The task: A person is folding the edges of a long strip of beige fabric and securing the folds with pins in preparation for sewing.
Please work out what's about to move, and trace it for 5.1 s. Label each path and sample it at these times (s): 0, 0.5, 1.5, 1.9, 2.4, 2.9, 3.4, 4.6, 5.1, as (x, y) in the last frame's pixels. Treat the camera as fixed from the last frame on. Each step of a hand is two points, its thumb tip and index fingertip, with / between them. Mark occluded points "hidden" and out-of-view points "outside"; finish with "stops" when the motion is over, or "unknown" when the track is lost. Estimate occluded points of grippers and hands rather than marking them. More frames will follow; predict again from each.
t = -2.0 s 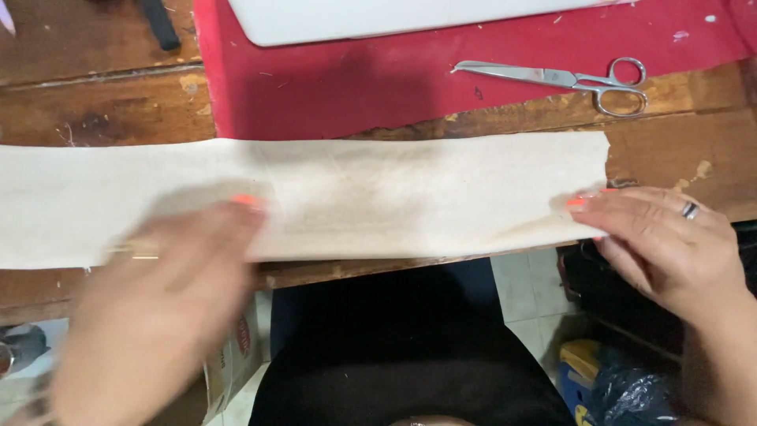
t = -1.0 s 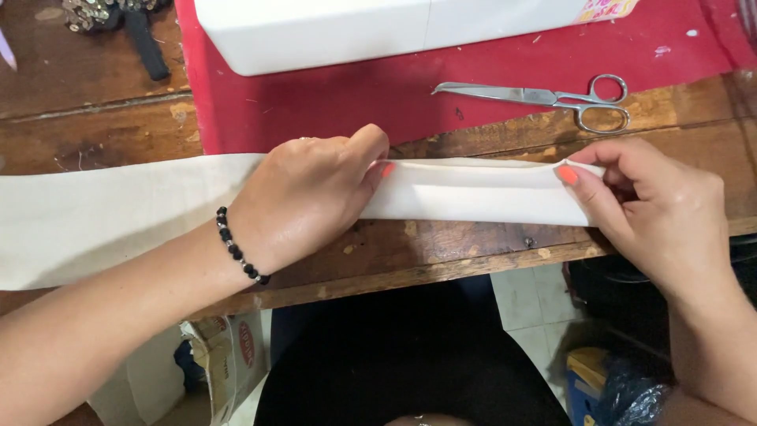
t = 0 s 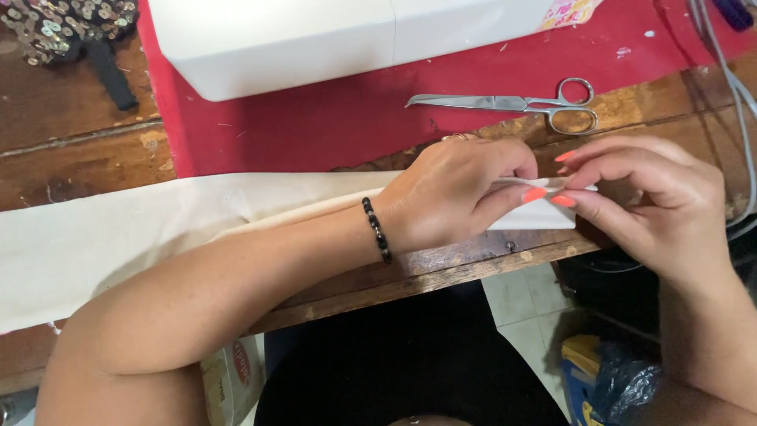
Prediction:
long beige fabric strip: (242, 204) (249, 200) (245, 197) (231, 200) (185, 209) (221, 188) (239, 168) (186, 211) (189, 206)
sequined pincushion with black strap: (69, 26) (69, 26) (69, 26) (69, 26) (69, 26) (69, 26) (106, 2) (133, 44) (133, 44)
left hand: (529, 191)/(526, 182) (517, 166)/(518, 178) (523, 184)/(549, 179) (515, 175)/(519, 163) (452, 178)/(463, 168) (413, 164)/(424, 152) (426, 155)/(437, 140) (383, 177)/(385, 167) (397, 186)/(393, 174)
right hand: (557, 195)/(571, 185) (550, 250)/(551, 240) (534, 212)/(538, 173) (523, 217)/(536, 126) (494, 159)/(489, 135) outside outside (432, 167)/(427, 160) (422, 166)/(422, 165)

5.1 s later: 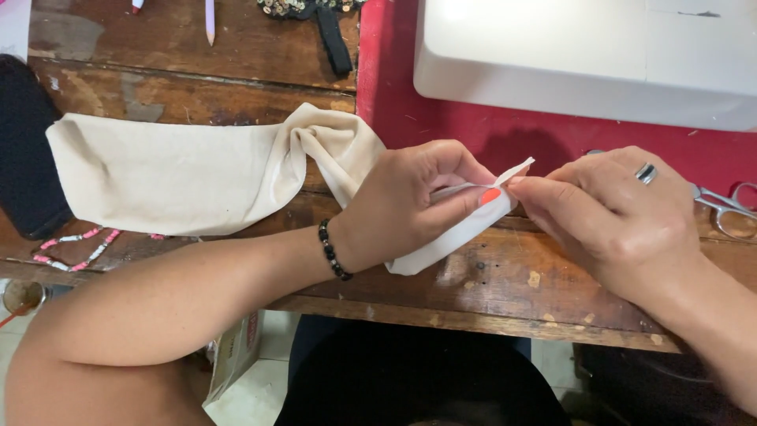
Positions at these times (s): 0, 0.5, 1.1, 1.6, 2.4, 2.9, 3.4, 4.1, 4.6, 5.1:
long beige fabric strip: (293, 151) (294, 149) (298, 145) (296, 146) (355, 153) (342, 158) (335, 158) (310, 171) (300, 172) (308, 168)
small sewing pin: (503, 186) (518, 190) (537, 194) hidden hidden hidden hidden hidden hidden hidden
left hand: (492, 197)/(489, 185) (490, 198)/(501, 189) (495, 206)/(511, 194) (454, 197)/(480, 179) (581, 174)/(577, 138) (533, 144)/(541, 131) (536, 130)/(549, 124) (491, 206)/(497, 196) (485, 213)/(477, 205) (487, 194)/(496, 194)
right hand: (515, 187)/(517, 186) (529, 192)/(531, 189) (517, 220)/(499, 182) (602, 174)/(606, 172) outside outside outside (500, 251)/(494, 169) (515, 201)/(516, 193) (518, 194)/(520, 186)

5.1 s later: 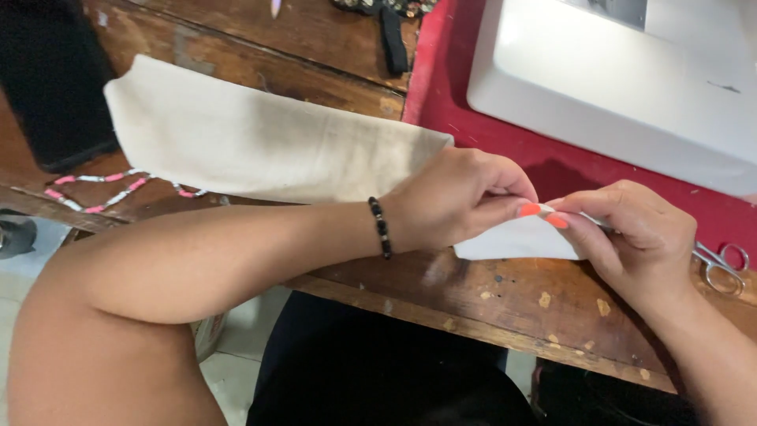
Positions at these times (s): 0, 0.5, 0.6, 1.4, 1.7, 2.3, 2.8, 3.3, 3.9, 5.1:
long beige fabric strip: (355, 156) (391, 150) (394, 148) (385, 139) (378, 155) (400, 156) (395, 160) (403, 157) (405, 159) (375, 162)
sequined pincushion with black strap: (384, 5) (384, 5) (384, 5) outside outside outside outside outside outside hidden
small sewing pin: hidden hidden hidden hidden (532, 148) (560, 211) (548, 217) (562, 221) (563, 228) hidden
left hand: (530, 209)/(534, 211) (554, 200)/(556, 208) (554, 202)/(554, 209) (545, 196)/(549, 200) (544, 206)/(549, 201) (554, 212)/(543, 210) (550, 216)/(543, 213) (547, 220)/(554, 223) (558, 227)/(569, 220) (525, 207)/(566, 175)
right hand: (550, 215)/(553, 208) (502, 40)/(491, 40) outside outside (557, 131)/(533, 120) (571, 221)/(575, 213) (565, 219)/(565, 209) (574, 230)/(589, 223) (561, 240)/(571, 231) (564, 208)/(570, 198)

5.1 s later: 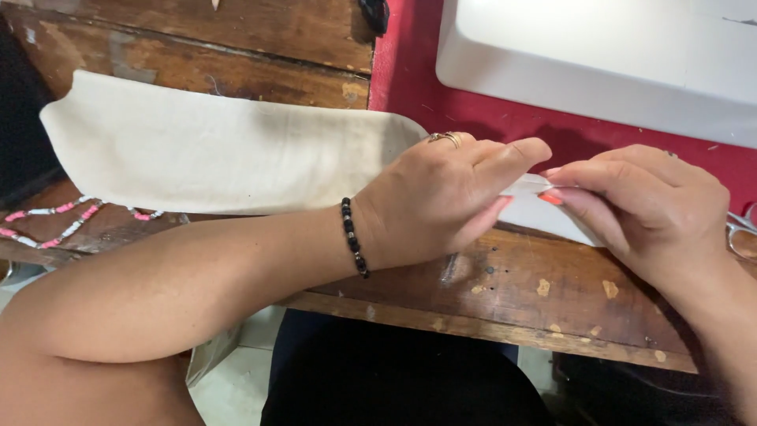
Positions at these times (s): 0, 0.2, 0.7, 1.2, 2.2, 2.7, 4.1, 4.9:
long beige fabric strip: (331, 160) (332, 159) (328, 154) (335, 154) (326, 158) (324, 152) (332, 154) (375, 127)
left hand: (503, 193)/(543, 155) (506, 152)/(511, 181) (508, 193)/(480, 208) (517, 204)/(515, 196) (508, 198)/(485, 199) (495, 193)/(480, 205) (497, 165)/(503, 163) (506, 143)/(472, 158)
right hand: (549, 189)/(556, 177) (557, 182)/(561, 176) (561, 188)/(567, 179) (559, 200)/(566, 162) (559, 197)/(562, 179) (549, 198)/(552, 182) (574, 179)/(565, 172) (503, 26)/(499, 18)

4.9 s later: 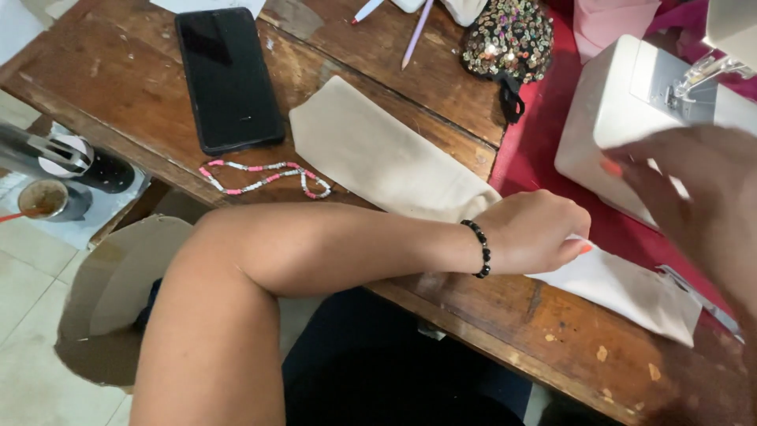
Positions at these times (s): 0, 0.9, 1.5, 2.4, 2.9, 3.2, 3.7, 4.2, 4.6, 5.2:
long beige fabric strip: (473, 199) (477, 206) (469, 204) (479, 227) (464, 225) (471, 226) (470, 224) (482, 224) (468, 221) (467, 222)
sequined pincushion with black strap: (506, 41) (493, 50) (495, 86) (495, 86) (495, 86) (495, 86) (495, 86) (495, 86) (495, 86) hidden
small sewing pin: hidden hidden hidden (580, 297) (571, 276) (586, 278) (586, 279) (594, 287) hidden hidden
left hand: (582, 243)/(552, 246) (580, 248)/(570, 252) (574, 244)/(564, 246) (583, 270)/(570, 276) (586, 275)/(579, 278) (582, 273)/(574, 272) (575, 273)/(581, 273) (582, 282)/(586, 282) (558, 275)/(580, 276) (556, 269)/(591, 269)
right hand: (615, 163)/(611, 157) (508, 32)/(512, 32) (544, 13)/(549, 11) (593, 296)/(611, 288) (576, 290)/(592, 281) (590, 291)/(591, 289) (604, 287)/(595, 284) (597, 297)/(611, 273) (592, 294)/(601, 288) (581, 285)/(583, 274)

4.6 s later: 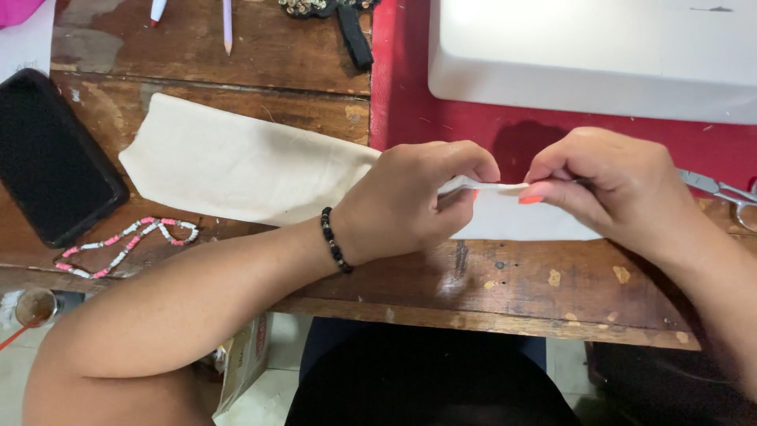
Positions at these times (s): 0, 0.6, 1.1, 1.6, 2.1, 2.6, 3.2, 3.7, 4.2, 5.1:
left hand: (465, 193)/(487, 185) (457, 189)/(487, 176) (468, 188)/(454, 197) (491, 215)/(475, 195) (469, 206)/(465, 194) (462, 192)/(455, 185) (479, 185)/(470, 187) (472, 178)/(476, 189) (473, 176)/(474, 195) (487, 187)/(488, 189)
right hand: (522, 195)/(532, 184) (504, 191)/(506, 176) (512, 192)/(516, 179) (512, 195)/(507, 181) (511, 196)/(505, 184) (505, 198)/(506, 183) (515, 183)/(518, 175) (509, 193)/(521, 185) (509, 191)/(513, 181) (514, 185)/(514, 178)

